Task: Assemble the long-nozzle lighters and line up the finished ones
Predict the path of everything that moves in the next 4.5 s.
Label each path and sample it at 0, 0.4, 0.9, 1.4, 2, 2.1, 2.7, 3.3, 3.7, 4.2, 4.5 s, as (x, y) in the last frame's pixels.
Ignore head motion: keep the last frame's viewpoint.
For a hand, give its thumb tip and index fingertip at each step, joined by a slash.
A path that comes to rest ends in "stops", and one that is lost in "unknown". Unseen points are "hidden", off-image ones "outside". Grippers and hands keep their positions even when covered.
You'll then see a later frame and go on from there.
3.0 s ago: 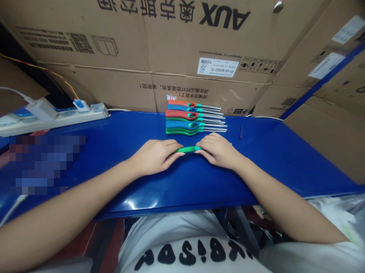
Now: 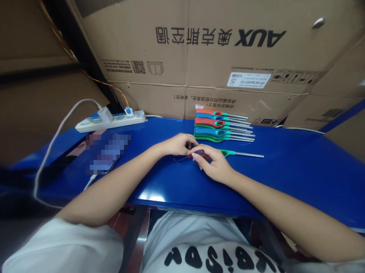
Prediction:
green long-nozzle lighter: (225, 153) (225, 154) (235, 160) (236, 160) (237, 160) (237, 160) (237, 160) (236, 161) stops
small purple-handled screwdriver: (193, 155) (200, 147) (230, 135) (230, 134) (231, 135) (231, 135) (230, 135) (223, 138) (220, 141) (218, 139) (217, 138)
left hand: (192, 154)/(199, 151) (197, 158)/(198, 152) (215, 163)/(214, 149) (215, 153)/(212, 154) (216, 153)/(212, 154) (217, 153)/(213, 154) (215, 155)/(212, 155) (214, 159)/(211, 160) (214, 163)/(212, 164) (214, 162)/(213, 155) (208, 162)/(212, 154)
right hand: (193, 155)/(190, 155) (203, 144)/(200, 147) (238, 117)/(232, 130) (242, 116)/(234, 129) (243, 116)/(235, 129) (242, 116)/(235, 129) (239, 118)/(233, 131) (229, 126)/(222, 130) (217, 139)/(215, 127) (218, 138)/(215, 121) (217, 137)/(214, 122)

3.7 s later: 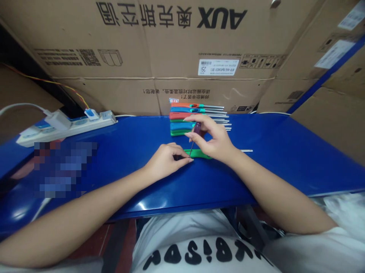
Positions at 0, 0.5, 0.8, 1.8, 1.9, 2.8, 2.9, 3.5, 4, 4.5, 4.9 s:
left hand: (192, 160)/(191, 161) (192, 159)/(191, 151) (187, 159)/(191, 150) (189, 161)/(192, 154) stops
right hand: (187, 136)/(184, 123) (188, 134)/(183, 116) (188, 133)/(184, 117) (182, 139)/(181, 128) (181, 139)/(183, 127) (188, 134)/(180, 132) (189, 135)/(175, 125) (182, 135)/(182, 128) (184, 137)/(181, 131) (184, 139)/(178, 134) (184, 139)/(181, 132)

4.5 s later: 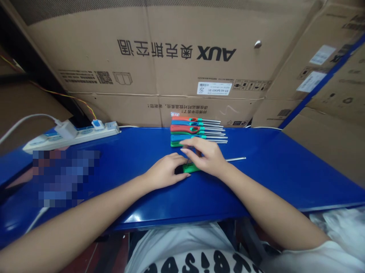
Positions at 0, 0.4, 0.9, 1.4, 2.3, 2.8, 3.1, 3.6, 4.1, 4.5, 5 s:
green long-nozzle lighter: (209, 165) (209, 165) (209, 165) (209, 165) (209, 165) (212, 167) (208, 165) (203, 162) (201, 140) (197, 134) (198, 134)
small purple-handled screwdriver: (190, 152) (190, 152) (190, 152) (190, 152) (189, 152) (188, 155) (199, 139) (253, 136) (244, 147) stops
left hand: (189, 175)/(192, 166) (189, 175)/(191, 167) (189, 175)/(191, 167) (189, 174)/(190, 168) (190, 175)/(191, 168) (189, 174)/(189, 170) (183, 172)/(190, 161) (187, 168)/(188, 161) (185, 142)/(185, 137) (181, 137)/(180, 132) (183, 137)/(182, 131)
right hand: (184, 151)/(178, 146) (184, 150)/(182, 144) (183, 152)/(180, 149) (183, 153)/(179, 148) (186, 147)/(179, 146) (183, 152)/(176, 152) (200, 128)/(198, 126) (249, 135)/(248, 137) (242, 150)/(240, 151) stops

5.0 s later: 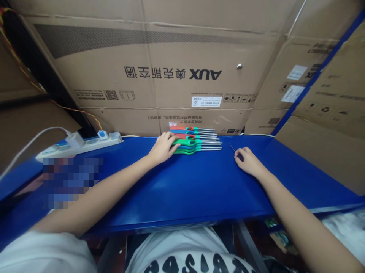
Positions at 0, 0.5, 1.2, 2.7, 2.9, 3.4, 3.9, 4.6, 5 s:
green long-nozzle lighter: (194, 142) (194, 142) (193, 143) (202, 165) (201, 164) (200, 165) (197, 167) (197, 169) hidden
small purple-handled screwdriver: (236, 152) (238, 155) hidden (240, 155) (239, 153) (187, 144) (176, 157) (174, 159) (174, 160)
blue long-nozzle lighter: (194, 146) (194, 146) (193, 148) (199, 170) (198, 171) (192, 176) stops
red long-nozzle lighter: (193, 136) (193, 136) (191, 137) (196, 157) (195, 157) (195, 157) hidden hidden hidden
left hand: (180, 144)/(179, 140) (179, 143)/(178, 137) (189, 136)/(187, 133) (193, 172)/(189, 155) (183, 173)/(179, 163) (182, 169)/(178, 164) (175, 183)/(172, 177) (179, 186)/(174, 181) (179, 185)/(176, 181)
right hand: (235, 157)/(235, 158) (210, 153)/(208, 142) (188, 131)/(188, 131) (236, 159)/(236, 153) (241, 159)/(237, 151) (188, 125)/(192, 137) (171, 151)/(173, 155) (170, 155)/(173, 157) (168, 157)/(173, 159)

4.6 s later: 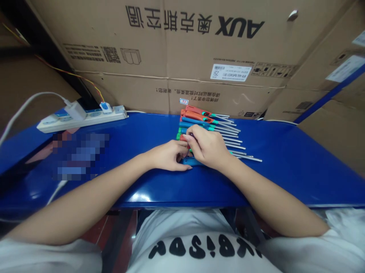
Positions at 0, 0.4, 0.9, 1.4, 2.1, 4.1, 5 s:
small purple-handled screwdriver: (190, 140) (190, 141) (189, 142) (192, 143) (192, 140) (189, 142) (186, 147)
right hand: (186, 136)/(186, 138) (183, 138)/(186, 140) (187, 141)/(175, 130) (187, 140)/(174, 117) (190, 137)/(185, 134) (186, 139)/(181, 135) (180, 137)/(182, 139)

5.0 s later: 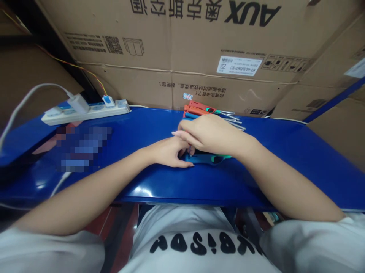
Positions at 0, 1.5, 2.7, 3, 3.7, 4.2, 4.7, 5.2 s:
small purple-handled screwdriver: (189, 143) hidden hidden hidden (196, 133) (224, 141) (223, 156) (230, 151)
left hand: (192, 166)/(191, 156) (193, 165)/(190, 158) (194, 165)/(188, 158) (193, 164)/(189, 158) (194, 165)/(189, 158) (191, 158)/(188, 159) (195, 158)/(185, 159) (176, 141)/(168, 147)
right hand: (182, 133)/(185, 135) (185, 137)/(179, 135) (183, 139)/(182, 140) (184, 139)/(181, 138) (193, 137)/(191, 137) (216, 147)/(221, 152) (219, 165)/(219, 167) (219, 164)/(218, 163)

